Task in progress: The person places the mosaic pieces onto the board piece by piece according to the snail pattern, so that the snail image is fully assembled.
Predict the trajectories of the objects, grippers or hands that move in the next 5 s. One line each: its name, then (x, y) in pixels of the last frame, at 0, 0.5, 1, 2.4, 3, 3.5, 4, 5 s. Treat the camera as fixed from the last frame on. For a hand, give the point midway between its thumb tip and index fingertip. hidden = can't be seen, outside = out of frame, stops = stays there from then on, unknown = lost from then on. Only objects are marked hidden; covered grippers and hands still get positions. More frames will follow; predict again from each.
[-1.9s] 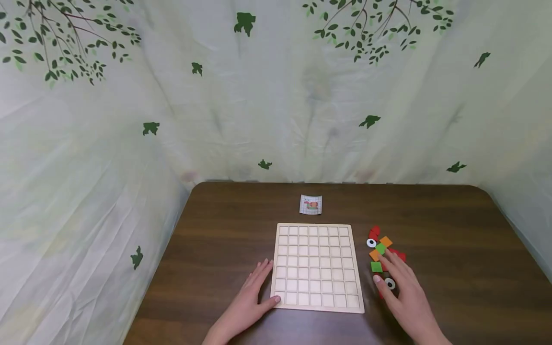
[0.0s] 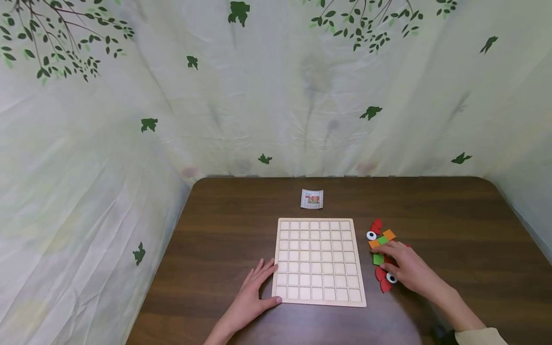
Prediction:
green square tile: (378, 259) (378, 259) (372, 257) (302, 253) stops
right hand: (368, 260) (368, 260) (359, 258) (294, 252) (294, 253) (296, 252) (296, 251) (302, 252)

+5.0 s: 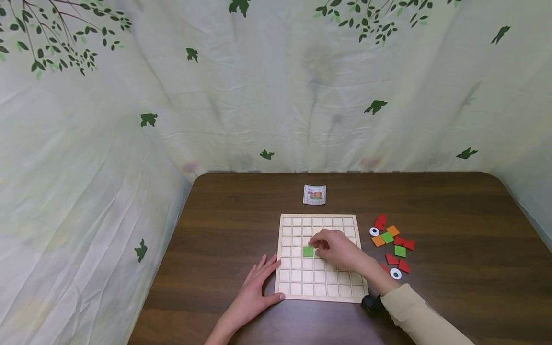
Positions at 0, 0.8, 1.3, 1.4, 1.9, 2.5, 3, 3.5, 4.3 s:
round white eye piece: (374, 232) (374, 232) (374, 232) (374, 232) (371, 229) (373, 232) (371, 233) (347, 233) (315, 230)
right hand: (305, 249) (350, 241) (365, 233) (364, 232) (362, 229) (361, 232) (359, 233) (337, 235) (306, 230)

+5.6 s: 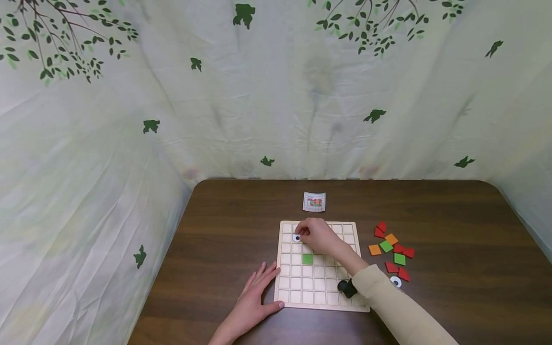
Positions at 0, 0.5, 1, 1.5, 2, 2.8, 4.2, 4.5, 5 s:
round white eye piece: (396, 282) (396, 282) (396, 282) hidden hidden (396, 281) (393, 277) (380, 270) (355, 261)
right hand: (290, 235) (296, 236) (309, 245) (332, 255) (353, 264) (383, 274) (382, 280) (371, 273) (348, 264)

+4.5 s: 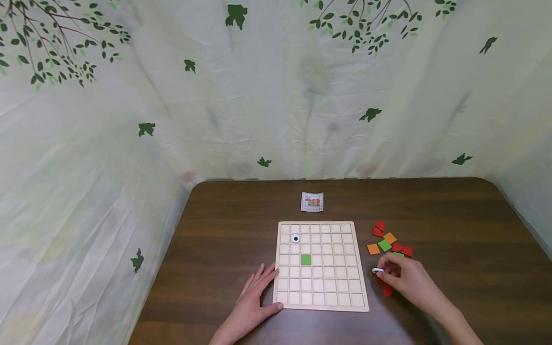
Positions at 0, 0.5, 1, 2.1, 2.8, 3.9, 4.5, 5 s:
round white eye piece: (378, 270) (353, 261) (329, 250) (306, 236) stops
right hand: (369, 273) (346, 264) (320, 250) (298, 234) (298, 236) (340, 233) (368, 225) (371, 223)

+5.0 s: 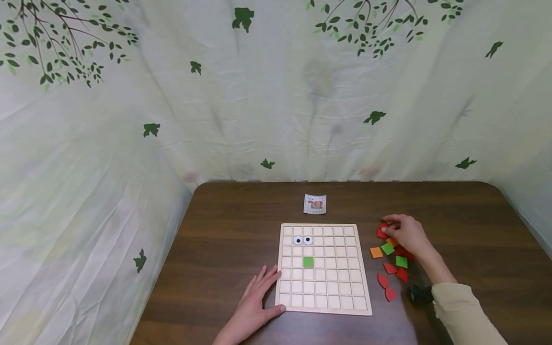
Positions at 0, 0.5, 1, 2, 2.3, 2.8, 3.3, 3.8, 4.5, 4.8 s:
red quarter-circle tile: (385, 227) (384, 228) (381, 227) (345, 233) (334, 238) (316, 244) (306, 249) stops
right hand: (374, 226) (373, 228) (374, 228) (337, 234) (325, 238) (307, 245) (298, 249) (297, 251) (304, 252) (307, 253)

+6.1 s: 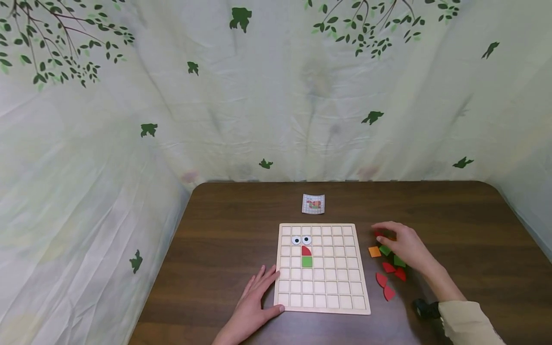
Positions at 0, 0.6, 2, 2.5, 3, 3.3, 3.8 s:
red quarter-circle tile: (379, 234) (377, 234) (354, 234) (338, 231) (318, 238) (307, 242) (297, 248)
right hand: (366, 233) (365, 235) (346, 236) (331, 234) (312, 238) (300, 241) (289, 247)

